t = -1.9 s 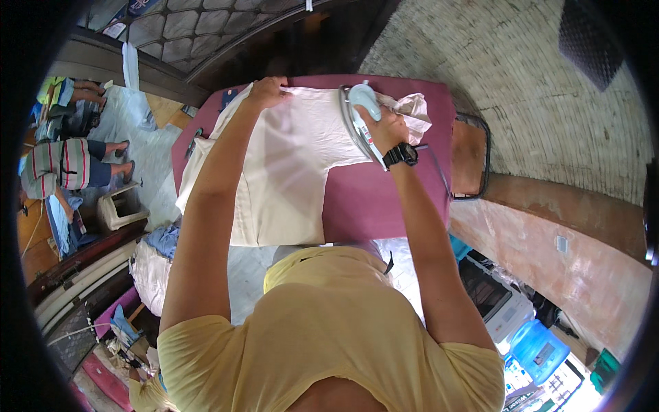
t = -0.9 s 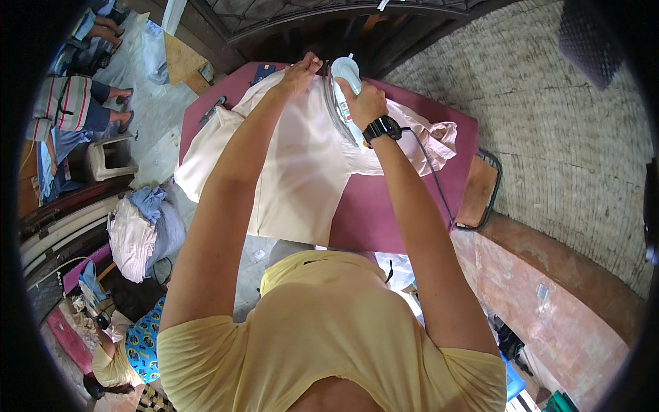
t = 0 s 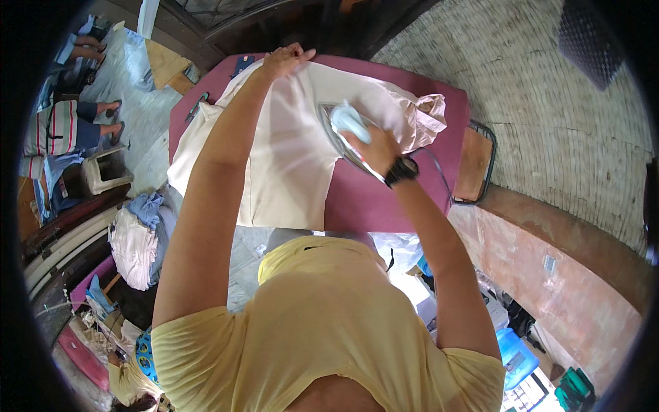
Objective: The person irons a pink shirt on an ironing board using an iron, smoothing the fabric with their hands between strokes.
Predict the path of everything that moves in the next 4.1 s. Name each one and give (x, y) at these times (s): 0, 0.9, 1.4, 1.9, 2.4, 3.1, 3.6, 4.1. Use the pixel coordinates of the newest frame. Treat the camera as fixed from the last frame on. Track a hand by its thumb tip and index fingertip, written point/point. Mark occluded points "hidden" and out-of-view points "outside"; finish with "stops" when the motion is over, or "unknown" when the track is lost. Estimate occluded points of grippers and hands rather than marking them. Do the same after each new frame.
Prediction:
white and light blue iron: (355, 139) (333, 105) (387, 163) (397, 142) (384, 142) (328, 80) (331, 104) (350, 112)
left hand: (302, 60)/(301, 53) (302, 42)/(300, 49) (299, 41)/(293, 50) (303, 40)/(296, 54) (300, 69)/(292, 66) (291, 56)/(294, 56) (298, 50)/(294, 54) (297, 58)/(293, 62)
right hand: (345, 134)/(362, 134) (319, 83)/(338, 92) (394, 145)/(396, 159) (407, 124)/(406, 140) (384, 125)/(398, 111) (318, 65)/(337, 77) (320, 91)/(337, 96) (342, 95)/(353, 101)

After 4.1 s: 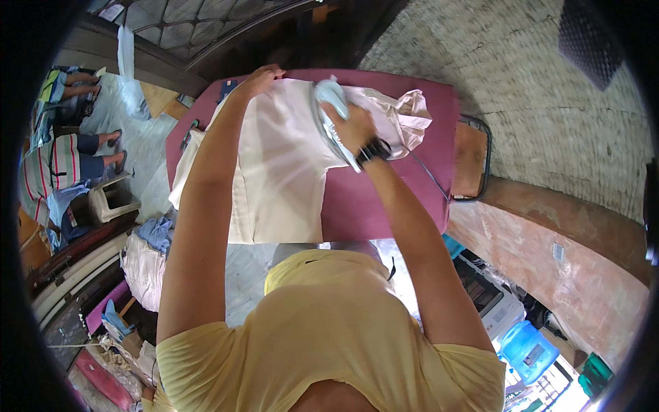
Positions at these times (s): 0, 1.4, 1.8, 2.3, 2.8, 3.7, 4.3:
white and light blue iron: (336, 123) (328, 102) (308, 101) (308, 110) (312, 105) (284, 95) (356, 129)
left hand: (283, 75)/(280, 79) (284, 77)/(287, 67) (278, 79)/(289, 64) (280, 86)/(285, 73) (256, 88)/(246, 86) (242, 77)/(240, 70) (289, 87)/(282, 81)
right hand: (325, 107)/(338, 111) (320, 89)/(338, 98) (301, 91)/(321, 99) (305, 94)/(323, 101) (300, 100)/(317, 96) (270, 91)/(293, 87) (351, 112)/(363, 121)

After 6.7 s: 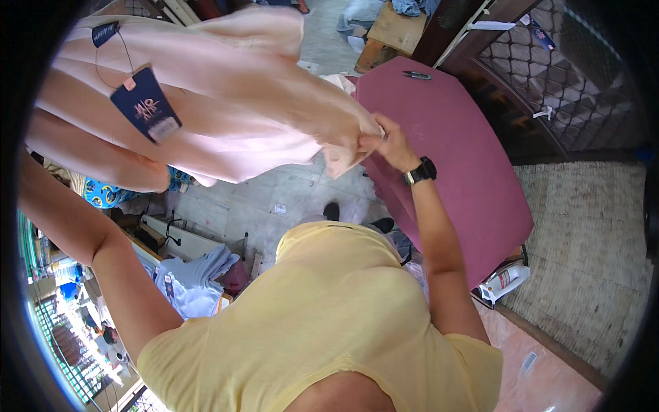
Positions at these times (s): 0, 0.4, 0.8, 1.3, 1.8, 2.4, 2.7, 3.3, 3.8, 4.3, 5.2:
pale pink shirt: (206, 103) (272, 83) (381, 15) (421, 139) (422, 139) (436, 149) (435, 144) (436, 159) (434, 158) (435, 159) (438, 146)
right hand: (362, 139)/(357, 129) (468, 142)/(462, 135) (582, 94)/(582, 76) (524, 208)/(527, 190) (506, 207)/(517, 214) (513, 206)/(523, 213) (493, 205)/(496, 208) (481, 208)/(484, 207) (484, 209)/(490, 208) (475, 178)/(486, 170) (518, 205)/(516, 213)

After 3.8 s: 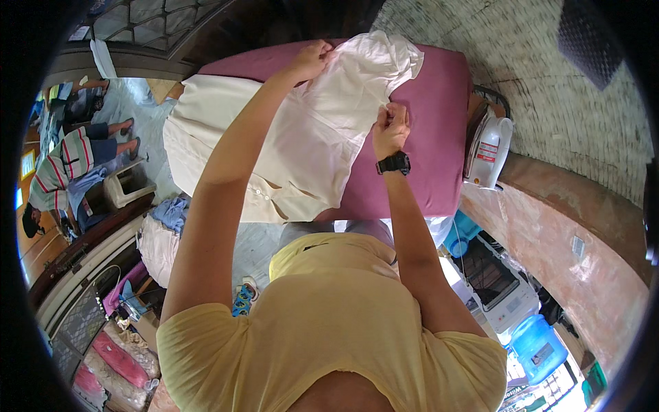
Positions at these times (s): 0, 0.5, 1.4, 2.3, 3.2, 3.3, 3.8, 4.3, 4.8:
pale pink shirt: (280, 146) (280, 147) (269, 133) (288, 140) (284, 141) (284, 143) (257, 136) (282, 143) (282, 142)
left hand: (338, 60)/(328, 47) (333, 70)/(324, 60) (371, 114)/(376, 90) (346, 57)/(340, 55) (326, 64)/(323, 58) (317, 60)/(318, 53) (329, 75)/(327, 57) (342, 69)/(339, 62) (338, 60)/(332, 55)
right hand: (383, 112)/(387, 105) (338, 98)/(337, 78) (420, 54)/(431, 61) (337, 97)/(347, 78) (335, 97)/(345, 72) (335, 97)/(344, 71) (347, 88)/(351, 70) (342, 87)/(346, 70) (344, 92)/(353, 72)

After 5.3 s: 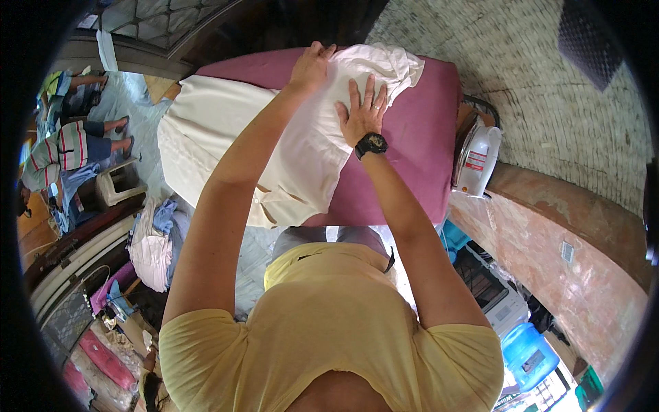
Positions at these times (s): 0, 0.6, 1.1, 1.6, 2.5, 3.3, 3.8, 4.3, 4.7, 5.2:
white and light blue iron: (477, 160) (477, 160) (477, 160) (477, 156) (359, 121) (343, 94) (320, 87) (329, 126) (316, 108) (318, 108)
pale pink shirt: (278, 148) (280, 150) (263, 140) (263, 140) (251, 130) (266, 146) (247, 156) stops
left hand: (325, 63)/(334, 53) (325, 64)/(330, 56) (348, 110)/(358, 95) (368, 127)/(376, 105) (351, 61)/(347, 51) (312, 84)/(304, 75) (292, 89)/(286, 84) (286, 94)/(279, 88) (285, 118)/(273, 105) (325, 198)/(328, 175)
right hand: (341, 103)/(354, 82) (343, 90)/(341, 70) (428, 103)/(442, 93) (485, 131)/(484, 143) (351, 99)/(373, 107) (330, 74)/(356, 79) (301, 74)/(325, 67) (315, 115)/(333, 105) (295, 89)/(323, 81) (289, 84)/(317, 77)

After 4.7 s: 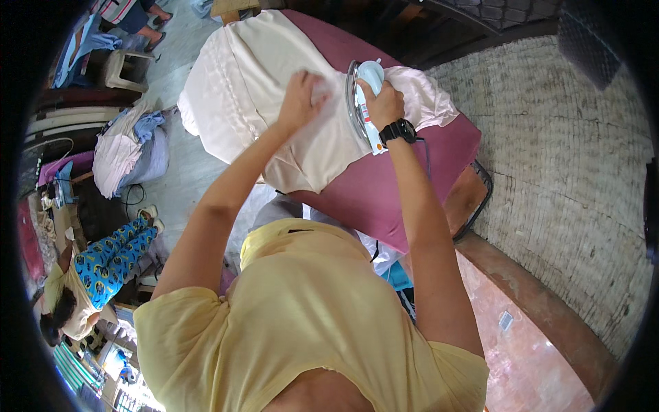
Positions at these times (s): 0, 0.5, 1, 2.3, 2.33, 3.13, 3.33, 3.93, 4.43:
white and light blue iron: (367, 105) (367, 108) (362, 173) (354, 126) (355, 122) (380, 113) (390, 99) (392, 120) (395, 127)
pale pink shirt: (275, 106) (279, 114) (289, 109) stops
left hand: (329, 98)/(326, 81) (322, 184)/(335, 166) (324, 140)/(329, 126) (342, 59)/(340, 59) (343, 59)/(340, 59) (361, 65)/(349, 63) (360, 67)/(344, 64) (354, 67)/(339, 63) (352, 66)/(338, 61)
right hand: (358, 80)/(378, 88) (355, 73)/(376, 82) (353, 153)/(372, 158) (346, 110)/(367, 114) (346, 108)/(367, 112) (394, 88)/(393, 101) (404, 77)/(402, 96) (404, 97)/(400, 112) (406, 102)/(398, 117)

